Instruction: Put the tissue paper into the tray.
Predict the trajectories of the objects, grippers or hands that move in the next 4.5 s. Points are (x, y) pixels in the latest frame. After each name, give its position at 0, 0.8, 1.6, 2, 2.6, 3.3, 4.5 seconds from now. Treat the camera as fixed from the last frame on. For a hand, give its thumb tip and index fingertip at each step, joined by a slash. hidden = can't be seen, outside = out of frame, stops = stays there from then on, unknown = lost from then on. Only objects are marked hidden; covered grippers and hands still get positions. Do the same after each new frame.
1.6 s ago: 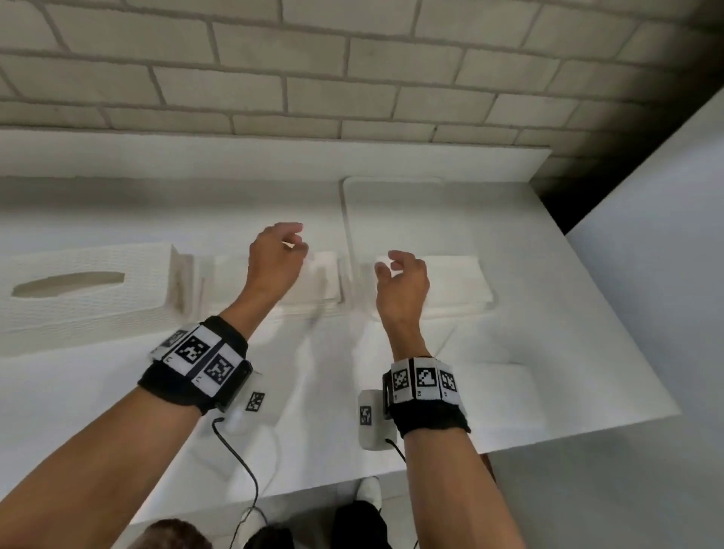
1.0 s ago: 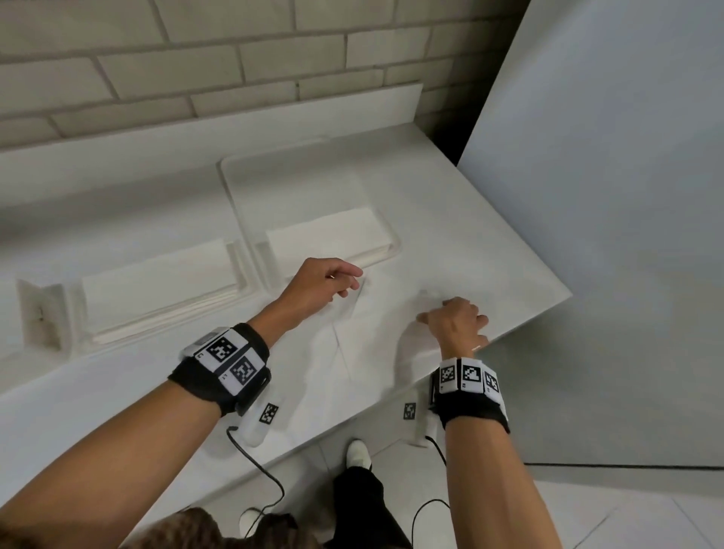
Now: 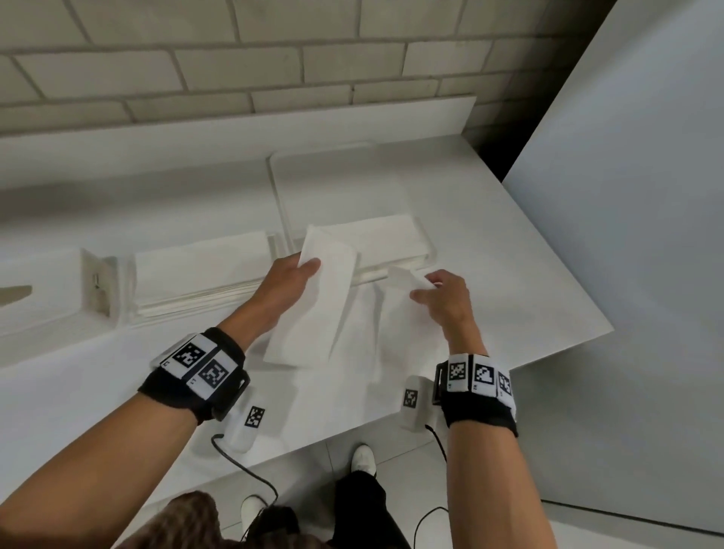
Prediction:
folded white tissue sheet: (315, 298) (243, 308) (230, 304) (190, 294) (179, 300) (182, 313) (204, 329)
folded white tissue sheet: (405, 317) (354, 350) (258, 300) (225, 290) (217, 294) (222, 307) (232, 324)
left hand: (317, 259)/(326, 257) (237, 277)/(243, 264) (218, 261)/(240, 257) (197, 282)/(196, 268) (185, 297)/(176, 275) (165, 312)/(164, 296) (158, 344)/(161, 325)
right hand: (412, 294)/(419, 283) (337, 328)/(360, 304) (244, 257)/(271, 221) (214, 271)/(213, 256) (200, 300)/(200, 277) (239, 269)/(235, 267) (266, 325)/(259, 316)

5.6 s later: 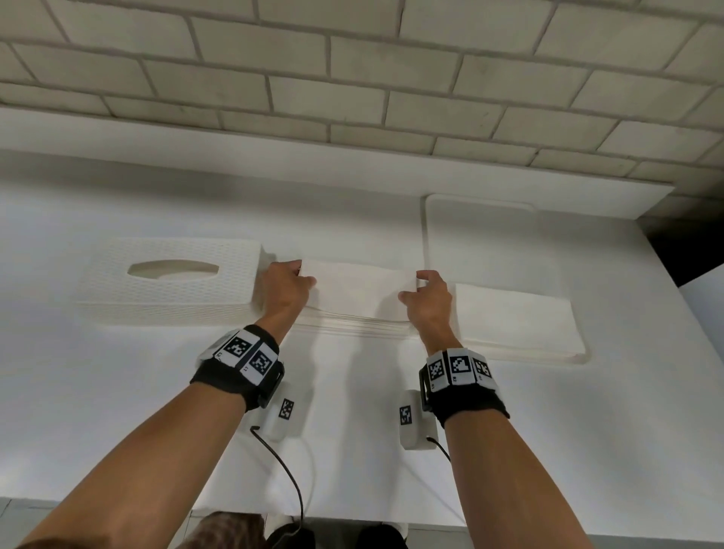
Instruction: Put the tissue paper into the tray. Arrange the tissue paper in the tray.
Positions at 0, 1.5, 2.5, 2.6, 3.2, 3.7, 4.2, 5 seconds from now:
stack of white tissues: (517, 319) (509, 318) (598, 262) (611, 251) (355, 362) (345, 365) (349, 362) (364, 287)
left hand: (312, 280)/(310, 283) (470, 307)/(457, 307) (590, 246)/(593, 241) (589, 224)/(595, 217) (307, 349)/(314, 343) (287, 368)/(292, 334) (287, 370)/(294, 336) (305, 281)/(306, 264)
right hand: (405, 292)/(420, 273) (558, 318)/(566, 313) (665, 288)/(601, 296) (662, 290)/(603, 278) (395, 353)/(389, 341) (394, 385)/(388, 355) (410, 386)/(392, 355) (431, 298)/(426, 282)

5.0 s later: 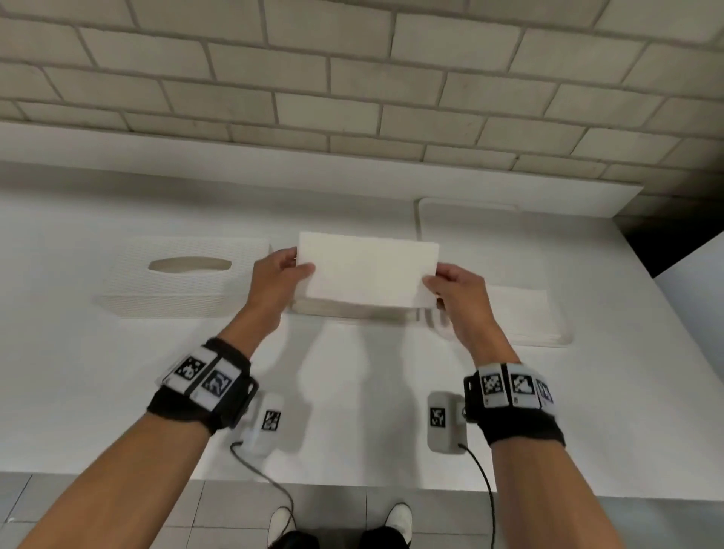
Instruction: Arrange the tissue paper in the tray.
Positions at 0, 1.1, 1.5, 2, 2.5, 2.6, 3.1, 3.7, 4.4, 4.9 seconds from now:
stack of white tissues: (516, 314) (516, 314) (516, 314) (508, 305) (508, 305) (509, 305) (532, 257) (388, 314) (337, 342) (339, 346)
left hand: (313, 269)/(313, 254) (313, 260)/(299, 261) (462, 289)/(449, 277) (458, 295)/(460, 298) (480, 291)/(465, 291) (482, 291)/(465, 291) (540, 231)/(533, 225) (337, 305)/(339, 300) (291, 345)/(292, 317) (285, 352)/(288, 325)
right hand: (426, 283)/(421, 269) (418, 274)/(414, 280) (539, 294)/(541, 292) (546, 313)/(549, 312) (538, 315)/(543, 309) (538, 314)/(541, 309) (582, 286)/(530, 298) (428, 310)/(416, 304) (389, 354)/(375, 333) (401, 359)/(382, 338)

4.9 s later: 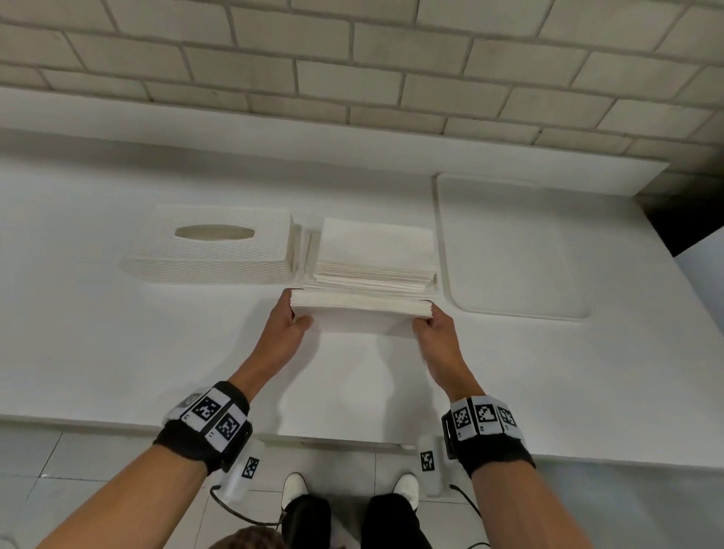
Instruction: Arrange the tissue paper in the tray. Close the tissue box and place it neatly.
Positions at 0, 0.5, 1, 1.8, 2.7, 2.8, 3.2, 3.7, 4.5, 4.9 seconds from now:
white woven tissue box cover: (213, 243) (213, 243) (213, 243) (213, 243) (213, 243) (229, 250) (224, 222) (406, 209) (374, 252) (375, 253)
stack of white tissues: (361, 311) (368, 299) (384, 235) (380, 242) (387, 246) (387, 246) (387, 246) hidden hidden hidden
left hand: (308, 317)/(311, 291) (309, 293)/(311, 281) (333, 233)/(332, 224) (328, 241)/(333, 235) (159, 199)/(145, 194) (148, 215)/(127, 219) (137, 206)/(140, 221) (336, 175)/(340, 192) (320, 232)/(311, 240) (319, 232)/(310, 239)
right hand: (420, 326)/(402, 305) (424, 310)/(423, 303) (437, 241)/(441, 226) (440, 251)/(436, 243) (283, 205)/(297, 201) (274, 222)/(295, 220) (272, 199)/(281, 196) (478, 207)/(470, 205) (438, 256)/(435, 252) (436, 257)/(427, 245)

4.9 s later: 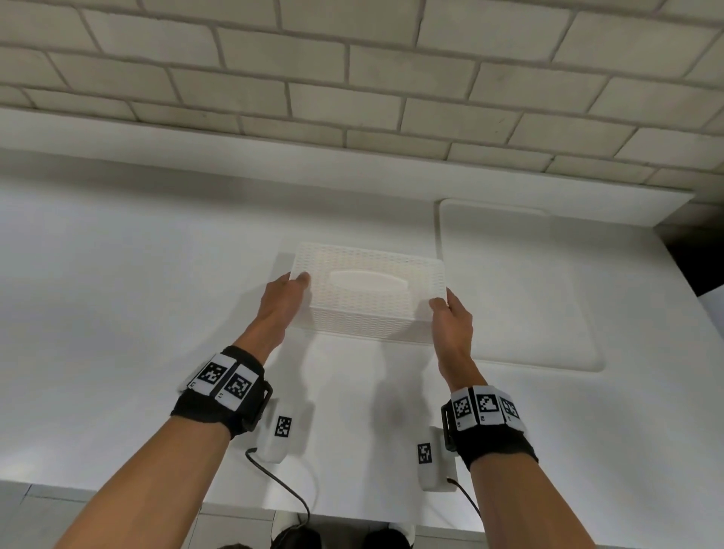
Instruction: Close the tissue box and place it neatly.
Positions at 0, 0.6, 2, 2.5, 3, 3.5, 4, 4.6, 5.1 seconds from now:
white woven tissue box cover: (369, 291) (353, 318) stops
left hand: (305, 272)/(297, 275) (281, 306)/(286, 298) (287, 262)/(276, 246) (352, 311)/(352, 293) (335, 311)/(350, 314) (350, 313)/(344, 302) (327, 308)/(340, 315) (344, 307)/(347, 309) (326, 282)/(333, 277)
right hand: (434, 303)/(424, 288) (428, 333)/(426, 312) (420, 277)/(422, 274) (359, 309)/(358, 297) (355, 308)/(351, 302) (372, 301)/(358, 298) (351, 310)/(349, 303) (354, 309)/(354, 304) (394, 286)/(389, 286)

